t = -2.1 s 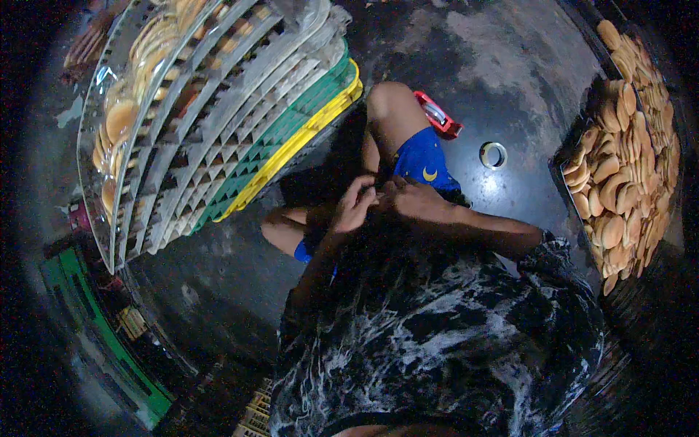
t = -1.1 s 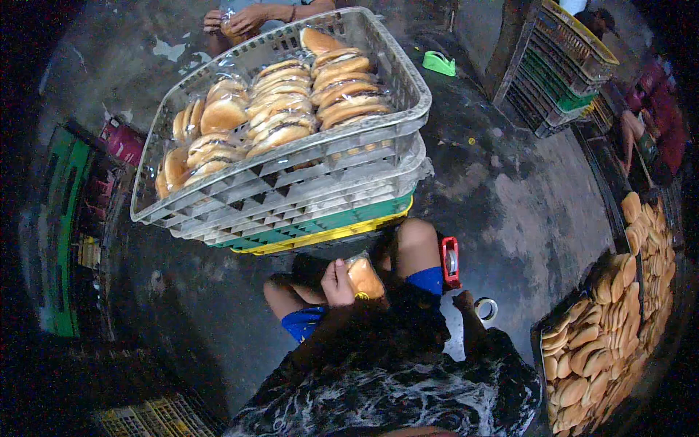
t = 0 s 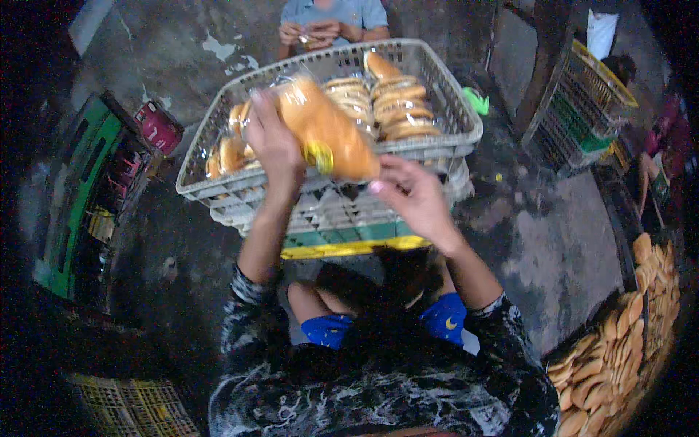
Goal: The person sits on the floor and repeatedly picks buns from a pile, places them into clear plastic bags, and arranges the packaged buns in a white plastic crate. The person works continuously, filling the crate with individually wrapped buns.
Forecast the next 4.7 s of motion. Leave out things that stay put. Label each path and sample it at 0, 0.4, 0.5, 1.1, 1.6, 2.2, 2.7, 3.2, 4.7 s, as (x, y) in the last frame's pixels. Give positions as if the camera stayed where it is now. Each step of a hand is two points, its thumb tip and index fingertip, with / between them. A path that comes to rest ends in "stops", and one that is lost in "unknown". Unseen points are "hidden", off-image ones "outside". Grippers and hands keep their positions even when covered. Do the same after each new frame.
bagged bun with yellow sticker: (325, 131) (292, 92) (281, 93) hidden hidden hidden hidden hidden hidden
bagged bun with yellow sticker: (281, 120) (281, 120) (287, 115) (366, 211) (380, 278) (381, 295) (381, 286) (401, 312) (411, 266)
left hand: (263, 97)/(288, 99) (300, 96)/(302, 78) (284, 118)/(286, 97) (333, 250)/(316, 202) (365, 285)/(364, 246) (365, 266)/(370, 261) (372, 260)/(370, 257) (397, 299)/(396, 295) (397, 259)/(395, 255)
right hand: (374, 183)/(378, 169) (375, 131)/(400, 134) (376, 131)/(399, 133) (395, 226)/(397, 194) (414, 259)/(408, 266) (382, 263)/(379, 260) (384, 255)/(388, 246) (412, 304)/(410, 296) (442, 258)/(433, 254)

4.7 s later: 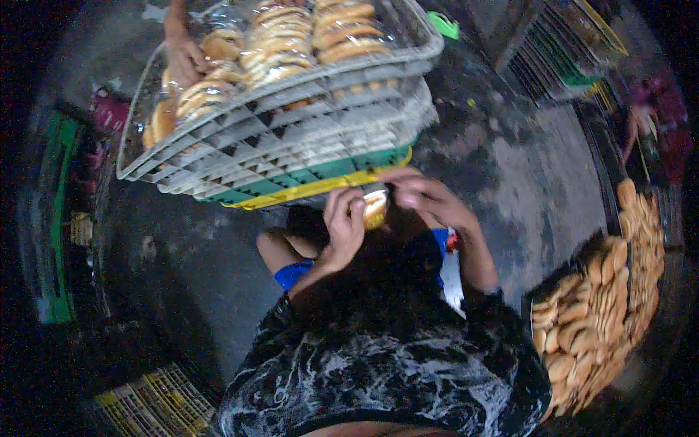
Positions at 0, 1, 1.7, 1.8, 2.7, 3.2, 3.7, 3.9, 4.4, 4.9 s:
bagged bun with yellow sticker: (374, 208) outside (212, 63) (212, 63) (212, 63) (212, 63) (212, 63) (212, 63) hidden hidden
bagged bun with yellow sticker: (222, 46) (222, 46) (225, 11) outside (327, 239) (332, 248) (346, 256) (355, 257) (365, 263) (390, 228)
left hand: (358, 200)/(356, 195) outside (218, 21)/(209, 5) (219, 0)/outside (317, 234)/(323, 194) (338, 228)/(328, 212) (342, 226)/(343, 217) (350, 224)/(344, 214) (364, 250)/(371, 253) (359, 208)/(365, 209)
right hand: (410, 197)/(400, 191) (288, 58)/(327, 43) (305, 57)/(338, 39) (305, 39)/(332, 26) (366, 206)/(359, 211) (339, 216)/(340, 207) (345, 214)/(345, 205) (349, 217)/(351, 211) (373, 267)/(372, 249) (440, 212)/(458, 208)

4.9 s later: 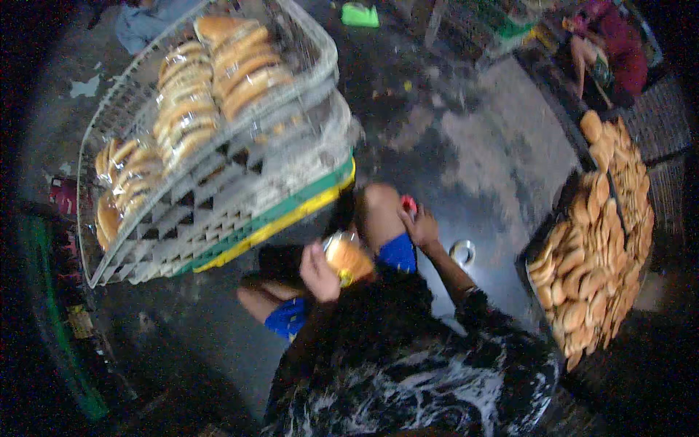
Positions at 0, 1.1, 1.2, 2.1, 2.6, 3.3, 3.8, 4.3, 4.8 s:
bagged bun with yellow sticker: (348, 260) (312, 280) (310, 284) (115, 129) (96, 147) (70, 196) (70, 196) (70, 196) hidden
white plastic crate of buns: (202, 126) (202, 126) (202, 126) (202, 126) (202, 126) (168, 127) (162, 132) (166, 137) (167, 197)
left hand: (314, 247)/(321, 243) (291, 283)/(288, 271) (287, 280)/(285, 269) (160, 134)/(153, 104) (146, 125)/(146, 117) (96, 241)/(96, 235) (99, 251)/(96, 230) (98, 258)/(94, 236) (104, 343)/(104, 330)
right hand: (402, 213)/(421, 201) (304, 250)/(298, 234) (300, 253)/(293, 238) (186, 146)/(211, 108) (188, 142)/(210, 107) (189, 137)/(210, 104) (277, 70)/(318, 27) (310, 48)/(340, 23) (331, 82)/(308, 58)

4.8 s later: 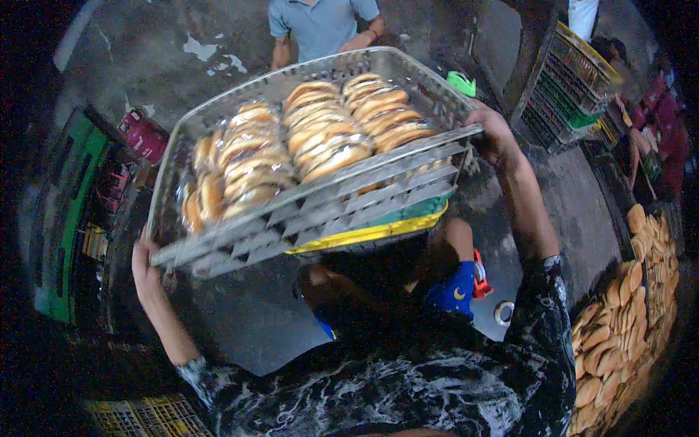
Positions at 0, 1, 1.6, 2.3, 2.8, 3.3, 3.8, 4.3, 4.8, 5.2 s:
white plastic crate of buns: (311, 158) (285, 389) (246, 339) (246, 331) stops
bagged bun with yellow sticker: hidden (406, 156) (406, 156) (409, 146) (463, 196) (482, 273) (482, 274) (419, 254) (415, 213) (396, 238)
left hand: (152, 253)/(159, 243) outside (281, 378)/(274, 375) (378, 267)/(370, 241) (435, 208)/(431, 201) (434, 254)/(437, 258) (447, 294)/(441, 294) (391, 264)/(391, 250) (142, 245)/(139, 223) (273, 264)/(255, 209)
right hand: (465, 125)/(449, 104) (250, 328)/(246, 325) (312, 189)/(305, 177) (415, 123)/(418, 121) (439, 231)/(439, 226) (440, 243)/(434, 255) (450, 229)/(436, 238) (437, 254)/(434, 247) (419, 213)/(416, 217) (411, 194)/(407, 206)

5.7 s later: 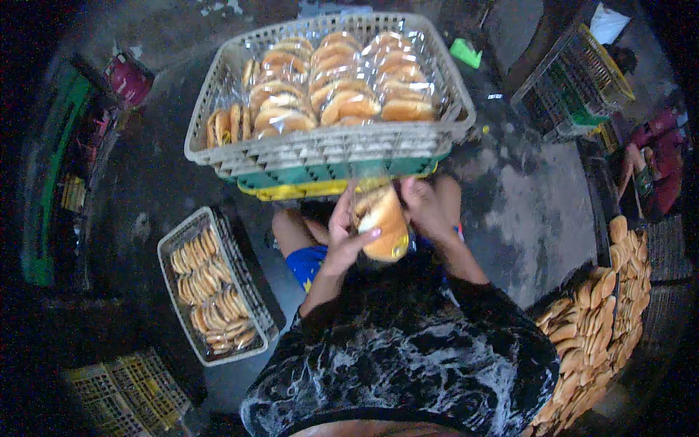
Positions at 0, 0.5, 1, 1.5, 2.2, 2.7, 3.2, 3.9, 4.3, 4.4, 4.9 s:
bagged bun with yellow sticker: (383, 223) (385, 231) (395, 242) (423, 211) (374, 202) (380, 204) (389, 194) (432, 107) (405, 113) (418, 116) hidden
bagged bun with yellow sticker: (407, 110) (407, 110) (407, 110) (407, 110) (407, 110) (407, 110) (407, 110) (407, 110) (407, 110) (407, 110) (409, 136)
left hand: (383, 230)/(361, 184) (376, 206)/(372, 199) (388, 233)/(387, 230) (409, 194)/(408, 186) (360, 190)/(360, 185) (360, 185)/(361, 180) (378, 185)/(374, 170) (429, 117)/(427, 96) (424, 123)/(424, 119) (420, 130)/(419, 123) (390, 150)/(389, 124)
right hand: (395, 189)/(390, 189) (381, 199)/(381, 198) (404, 234)/(398, 225) (432, 191)/(440, 184) (447, 216)/(455, 217) (467, 223)/(463, 219) (378, 176)/(373, 171) (429, 91)/(426, 83) (414, 102)/(410, 92) (416, 111)/(413, 92) (438, 134)/(447, 113)

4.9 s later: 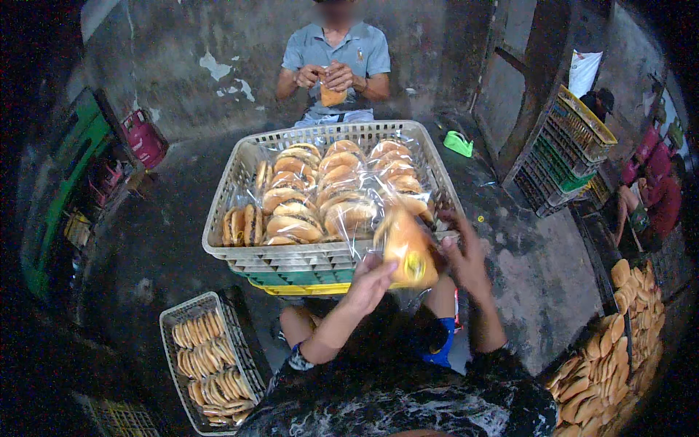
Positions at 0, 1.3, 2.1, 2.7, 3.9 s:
bagged bun with yellow sticker: (407, 249) (386, 325) (396, 322) (391, 334) (371, 319)
left hand: (391, 263)/(389, 237) (386, 320)/(377, 282) (387, 297)/(382, 294) (387, 329)/(389, 328) (354, 308)/(354, 304)
right hand: (432, 245)/(440, 224) (397, 299)/(391, 299) (395, 287)/(396, 282) (395, 328)/(396, 311) (456, 326)/(462, 320)

